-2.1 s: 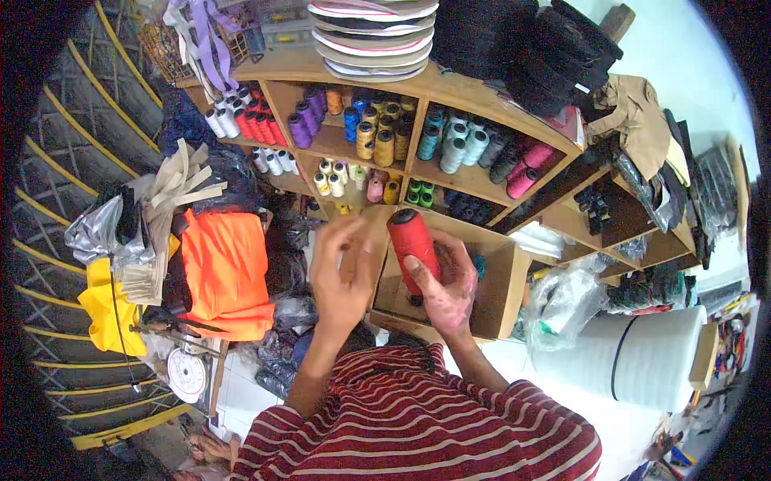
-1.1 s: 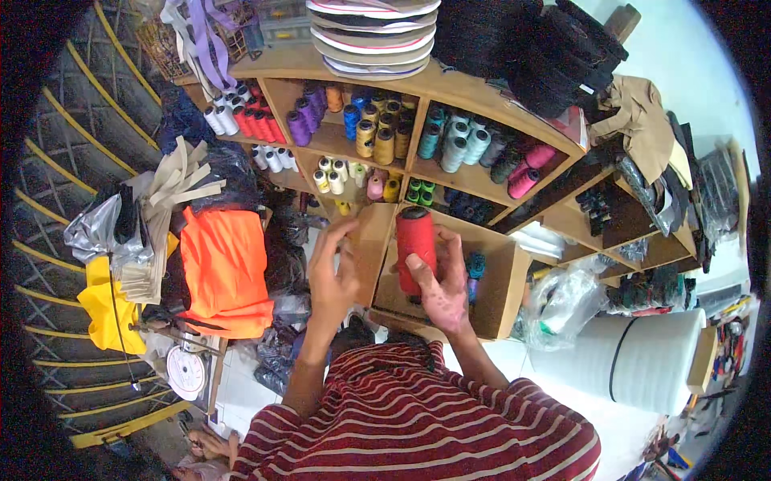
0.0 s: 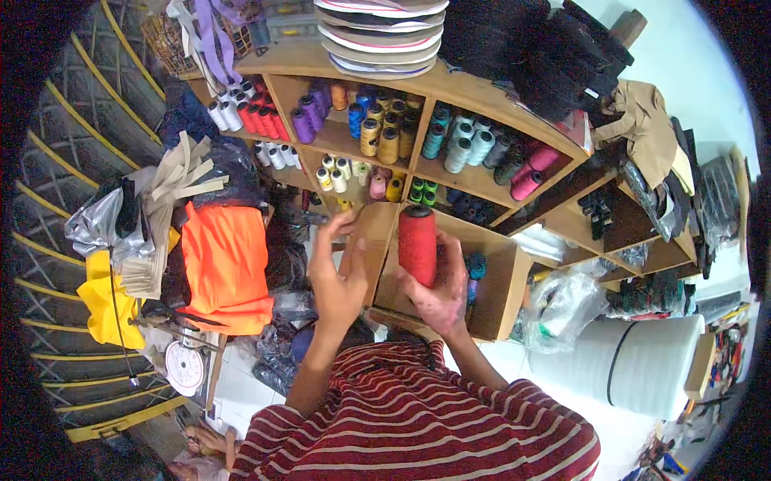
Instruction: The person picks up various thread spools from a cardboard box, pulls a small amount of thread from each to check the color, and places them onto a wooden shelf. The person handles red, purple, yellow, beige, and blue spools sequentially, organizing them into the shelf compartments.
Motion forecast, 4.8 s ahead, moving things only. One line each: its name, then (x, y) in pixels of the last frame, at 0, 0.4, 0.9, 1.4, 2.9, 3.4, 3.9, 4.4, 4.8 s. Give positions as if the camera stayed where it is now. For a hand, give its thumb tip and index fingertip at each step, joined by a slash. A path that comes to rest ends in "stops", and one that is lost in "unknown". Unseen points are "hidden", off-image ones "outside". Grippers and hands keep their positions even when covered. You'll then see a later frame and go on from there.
red thread spool: (418, 245) (414, 249) (414, 247) (405, 252) (412, 246) (396, 252) (385, 250) (355, 271) (336, 242)
left hand: (361, 237)/(354, 220) (396, 248)/(393, 239) (350, 237)/(352, 240) (386, 246)/(380, 237) (346, 241)/(348, 250) (406, 270)/(385, 225) (391, 265)/(366, 220) (353, 231)/(344, 223) (335, 262)/(332, 228)
right hand: (395, 275)/(429, 234) (391, 277)/(429, 239) (399, 279)/(432, 233) (392, 283)/(423, 236) (392, 275)/(432, 231) (387, 287)/(425, 241) (390, 289)/(405, 257) (360, 301)/(377, 274) (341, 277)/(355, 251)

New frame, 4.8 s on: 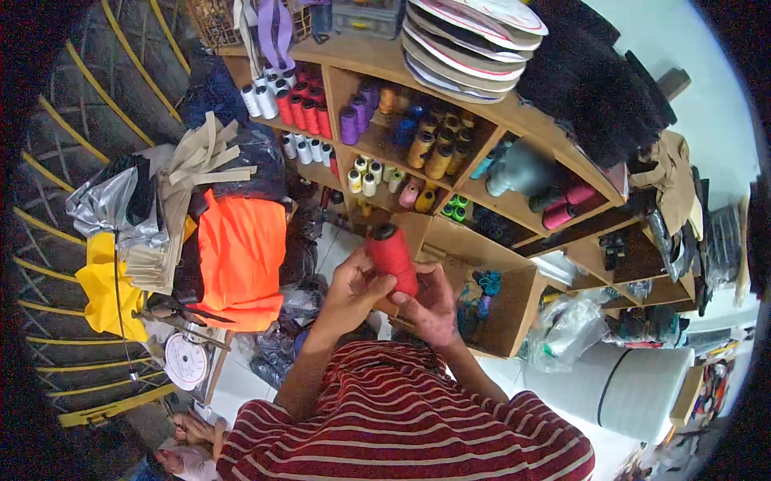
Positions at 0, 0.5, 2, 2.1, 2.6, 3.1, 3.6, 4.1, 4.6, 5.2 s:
red thread spool: (393, 260) (337, 225) (325, 168) stops
light purple thread spool: (484, 305) (484, 305) (484, 305) (484, 305) (484, 305) (484, 305) (474, 294) (443, 326) (423, 326) (432, 322)
left hand: (396, 283)/(391, 245) (347, 234)/(328, 208) (364, 299)/(364, 293) (364, 313)/(364, 307) (342, 365)/(340, 360) (356, 365)/(351, 361) (364, 362)/(360, 359) (433, 326)/(426, 315) (408, 322)/(408, 320) (418, 320)/(415, 317)
right hand: (395, 296)/(410, 270) (390, 291)/(394, 271) (426, 329)/(430, 323) (430, 329)/(434, 323) (490, 322)/(484, 316) (472, 302)/(477, 297) (465, 296)/(471, 288) (432, 343)/(436, 324) (462, 323)/(461, 317) (469, 326)/(472, 318)

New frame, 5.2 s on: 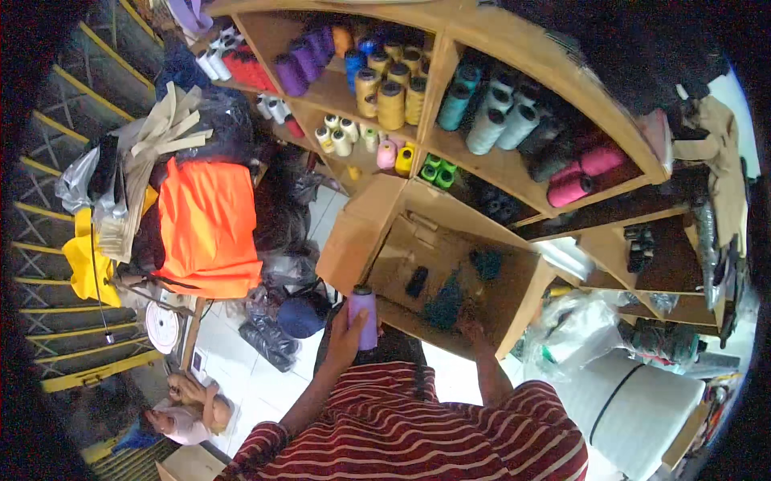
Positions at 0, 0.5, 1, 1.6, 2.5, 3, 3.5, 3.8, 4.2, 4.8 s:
light purple thread spool: (363, 319) (331, 327) (207, 324) (188, 309) (277, 276) (234, 299) (266, 283) (290, 280) (260, 302) (213, 303)
mustard yellow thread spool: (465, 325) (412, 294) (356, 283) (363, 243) (388, 228) (365, 236) (376, 236) (391, 233) (382, 237) (384, 238)
left hand: (364, 309)/(367, 303) (343, 281)/(365, 270) (302, 268)/(328, 248) (286, 286)/(270, 216) (236, 216)/(233, 195) (297, 314)/(301, 282) (245, 230)/(239, 229) (234, 230)/(224, 199) (277, 274)/(281, 257) (234, 226)/(237, 214)
right hand: (459, 313)/(464, 303) (416, 324)/(422, 287) (363, 311)/(373, 264) (358, 290)/(370, 254) (361, 292)/(398, 251) (337, 307)/(368, 258) (356, 288)/(388, 255) (374, 286)/(395, 256) (353, 300)/(388, 254) (332, 306)/(374, 251)

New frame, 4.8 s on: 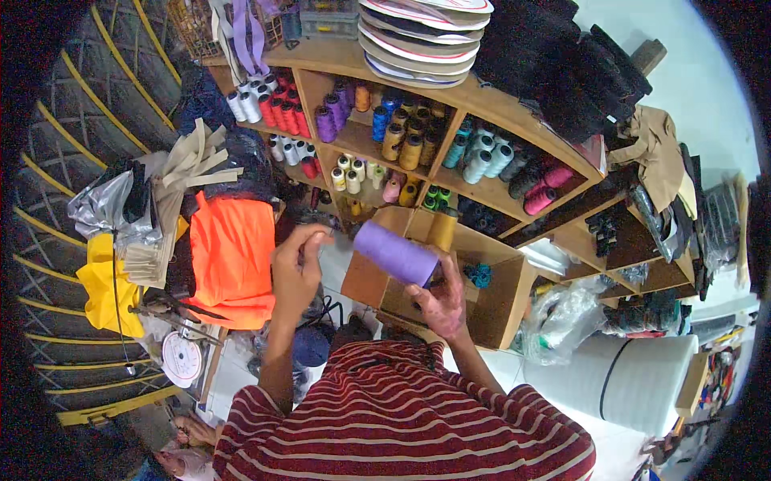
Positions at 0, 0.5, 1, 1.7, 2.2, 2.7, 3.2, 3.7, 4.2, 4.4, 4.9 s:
light purple thread spool: (395, 254) (389, 249) (395, 247) (391, 257) (386, 255) (385, 262) (388, 252) (382, 269) (377, 280) (369, 280) (366, 268)
mustard yellow thread spool: (441, 234) (450, 234) (454, 233) (451, 244) (443, 239) (441, 240) (450, 242) (432, 242) (427, 255) (426, 259) (425, 264)
left hand: (323, 237)/(321, 229) (394, 266)/(352, 220) (412, 284)/(411, 266) (347, 244)/(340, 219) (367, 255)/(353, 209) (369, 272)/(370, 268) (353, 253)/(323, 208) (383, 261)/(379, 253) (375, 251)/(374, 244) (352, 229)/(363, 225) (372, 271)/(364, 250)
right hand: (403, 288)/(425, 249) (392, 289)/(429, 242) (403, 288)/(434, 248) (392, 295)/(427, 255) (393, 297)/(423, 252) (391, 296)/(420, 256) (393, 294)/(425, 256) (389, 301)/(410, 259) (389, 309)/(404, 268) (381, 315)/(401, 271) (380, 308)/(401, 271)

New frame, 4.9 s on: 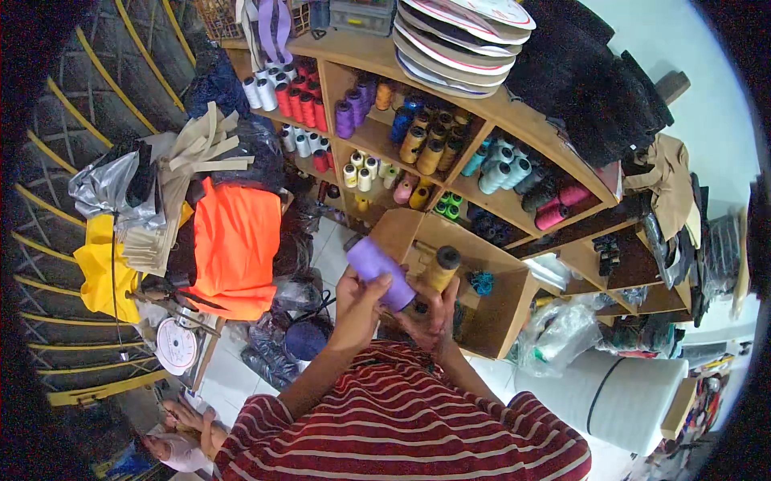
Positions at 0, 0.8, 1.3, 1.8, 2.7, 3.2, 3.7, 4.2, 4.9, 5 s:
light purple thread spool: (379, 273) (368, 293) (373, 292) (358, 297) (364, 225) (378, 168) hidden hidden hidden hidden
mustard yellow thread spool: (438, 273) (416, 304) (422, 303) (406, 304) (424, 268) (418, 292) (416, 301) (417, 293) (370, 264) (369, 262)
left hand: (387, 278)/(380, 255) (391, 287)/(381, 271) (388, 288)/(381, 269) (382, 285)/(370, 273) (369, 230)/(356, 209) (379, 164)/(371, 153) (376, 157)/(371, 146) (375, 158)/(369, 149) (368, 270)/(370, 251) (369, 268)/(371, 246)
right hand: (390, 314)/(414, 279) (393, 320)/(404, 291) (411, 313)/(408, 293) (381, 321)/(396, 300) (395, 295)/(414, 270) (400, 310)/(412, 297) (397, 319)/(411, 306) (403, 317)/(411, 305) (374, 294)/(377, 275) (374, 292)/(377, 274)

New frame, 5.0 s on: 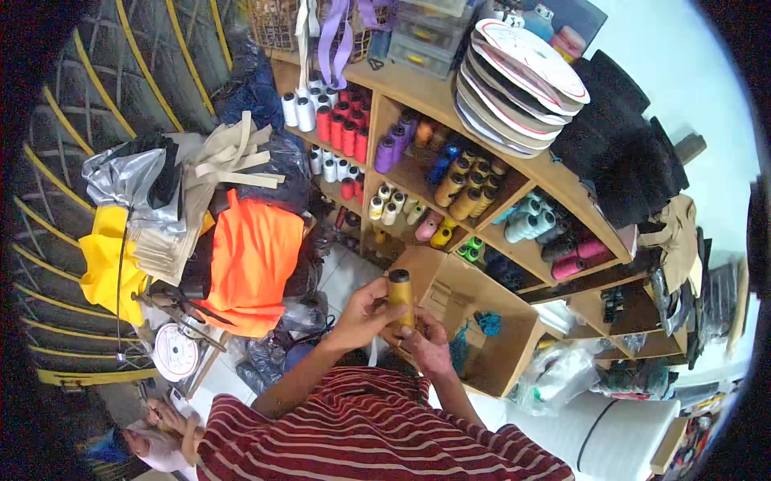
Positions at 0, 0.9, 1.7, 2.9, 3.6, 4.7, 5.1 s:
mustard yellow thread spool: (400, 302) (478, 166) hidden hidden hidden hidden hidden
slim beige thread spool: (443, 287) (443, 287) (443, 287) (428, 285) (436, 328) (443, 307) (464, 300)
left hand: (403, 309)/(404, 287) (488, 160)/(484, 141) (437, 286)/(436, 279) (408, 368)/(407, 364) (416, 387)/(417, 363) (435, 318)/(429, 314) (361, 307)/(374, 308)
right hand: (401, 330)/(403, 312) (458, 343)/(459, 336) (447, 348)/(446, 344) (442, 296)/(442, 295) (445, 340)/(442, 336) (447, 348)/(460, 338) (463, 338)/(476, 330)

